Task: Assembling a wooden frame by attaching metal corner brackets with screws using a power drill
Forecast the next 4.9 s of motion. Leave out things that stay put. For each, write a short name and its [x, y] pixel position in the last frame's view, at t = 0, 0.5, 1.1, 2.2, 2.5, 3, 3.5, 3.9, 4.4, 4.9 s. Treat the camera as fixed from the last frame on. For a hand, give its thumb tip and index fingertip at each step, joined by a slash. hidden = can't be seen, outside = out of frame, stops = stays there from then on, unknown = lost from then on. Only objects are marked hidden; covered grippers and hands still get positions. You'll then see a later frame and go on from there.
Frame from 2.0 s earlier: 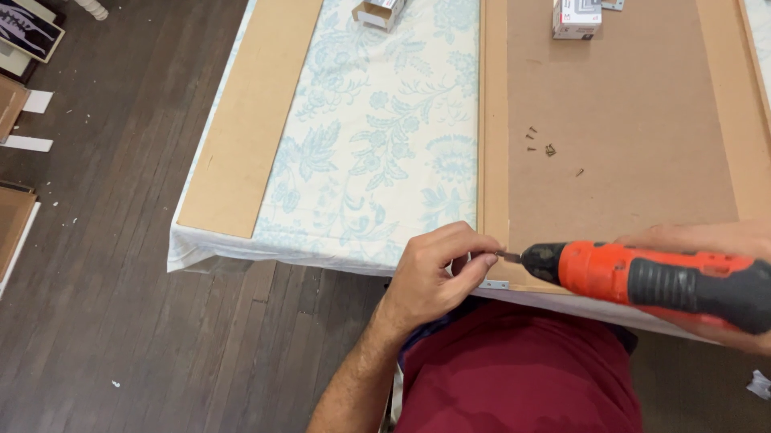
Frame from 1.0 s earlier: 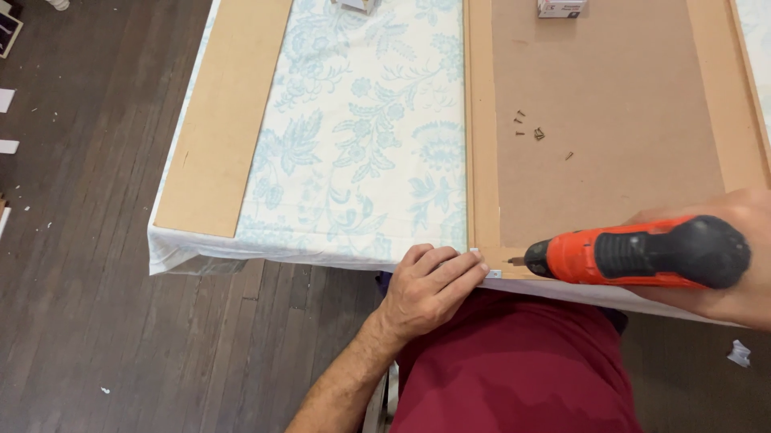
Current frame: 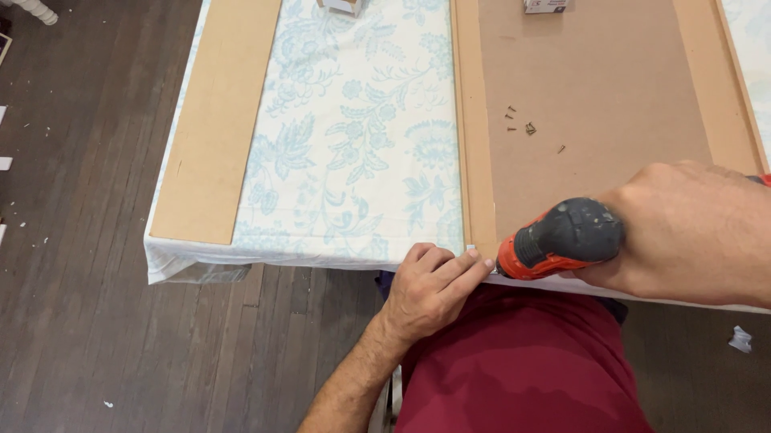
right hand: [564, 269]/[594, 248] [570, 261]/[599, 249] [560, 264]/[596, 246] [565, 263]/[596, 246] [562, 263]/[602, 253] [563, 260]/[610, 253] [562, 261]/[602, 251] [562, 264]/[598, 255] [563, 265]/[595, 256] [566, 265]/[598, 261]

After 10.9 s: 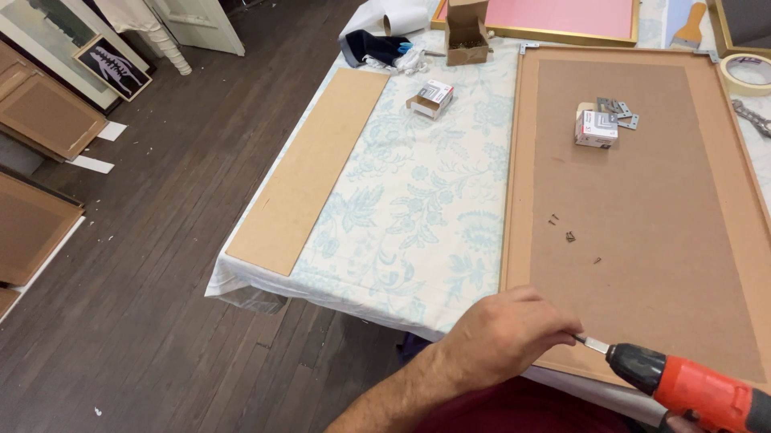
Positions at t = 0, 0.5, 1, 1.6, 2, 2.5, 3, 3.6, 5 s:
orange and black cordless drill: hidden hidden [649, 360] [581, 312] [582, 313] [571, 309] [556, 304] [557, 304] [562, 309]
small brass screw: [577, 337] [556, 365] [529, 330] [505, 319] [505, 320] [506, 321] hidden hidden hidden
left hand: [576, 337]/[577, 331] [541, 352]/[558, 362] [528, 331]/[536, 327] [500, 315]/[504, 306] [501, 316]/[505, 309] [497, 318]/[506, 311] [497, 352]/[504, 342] [505, 342]/[506, 342] [506, 340]/[505, 342]

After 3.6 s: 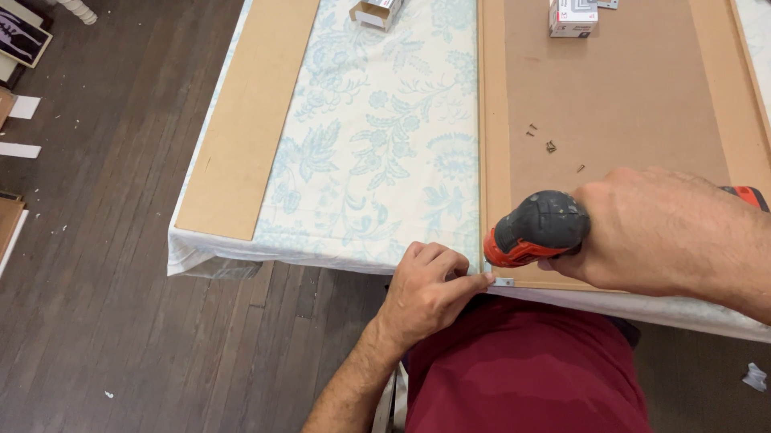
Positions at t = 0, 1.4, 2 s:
right hand: [542, 258]/[571, 240] [557, 255]/[595, 254] [552, 254]/[592, 253]

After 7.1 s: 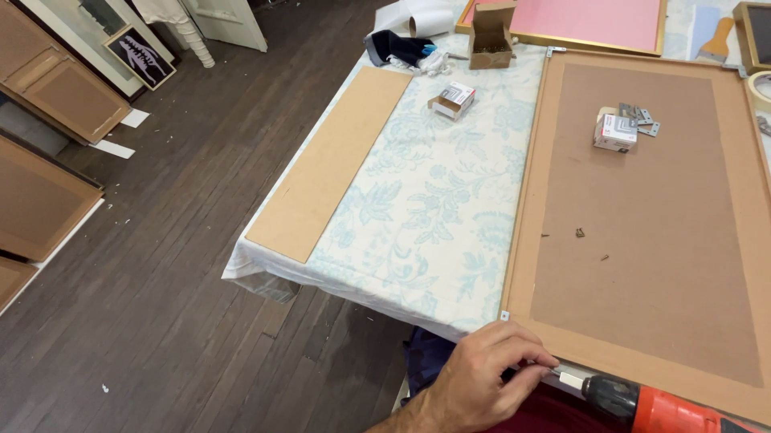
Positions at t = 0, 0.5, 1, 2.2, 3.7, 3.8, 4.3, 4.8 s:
orange and black cordless drill: hidden hidden [643, 428] [563, 302] stops
small brass screw: [554, 372] [549, 372] [528, 363] [503, 323] [507, 326] [506, 326] hidden hidden
left hand: [551, 366]/[554, 363] [543, 369]/[545, 366] [527, 360]/[531, 362] [497, 321]/[504, 326] [502, 326]/[507, 326] [501, 326]/[506, 325] [510, 346]/[509, 297] [511, 348]/[508, 296]

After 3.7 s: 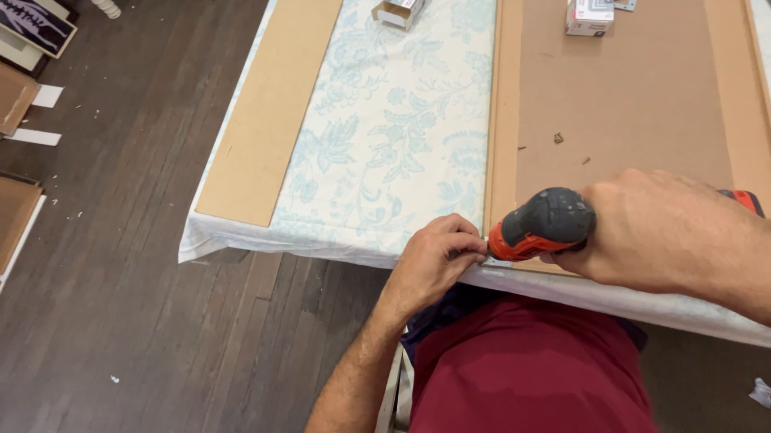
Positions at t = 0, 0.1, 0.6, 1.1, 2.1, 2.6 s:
orange and black cordless drill: [542, 225] [540, 224] [544, 224] [544, 226] [638, 177] hidden
left hand: [482, 255]/[487, 255] [481, 256]/[486, 254] [492, 273]/[486, 224] [494, 275]/[484, 223] [492, 274]/[491, 230] [579, 284]/[574, 282]
right hand: [540, 254]/[596, 246] [547, 248]/[595, 244] [548, 247]/[598, 249] [540, 255]/[571, 240] [625, 217]/[614, 176] unknown

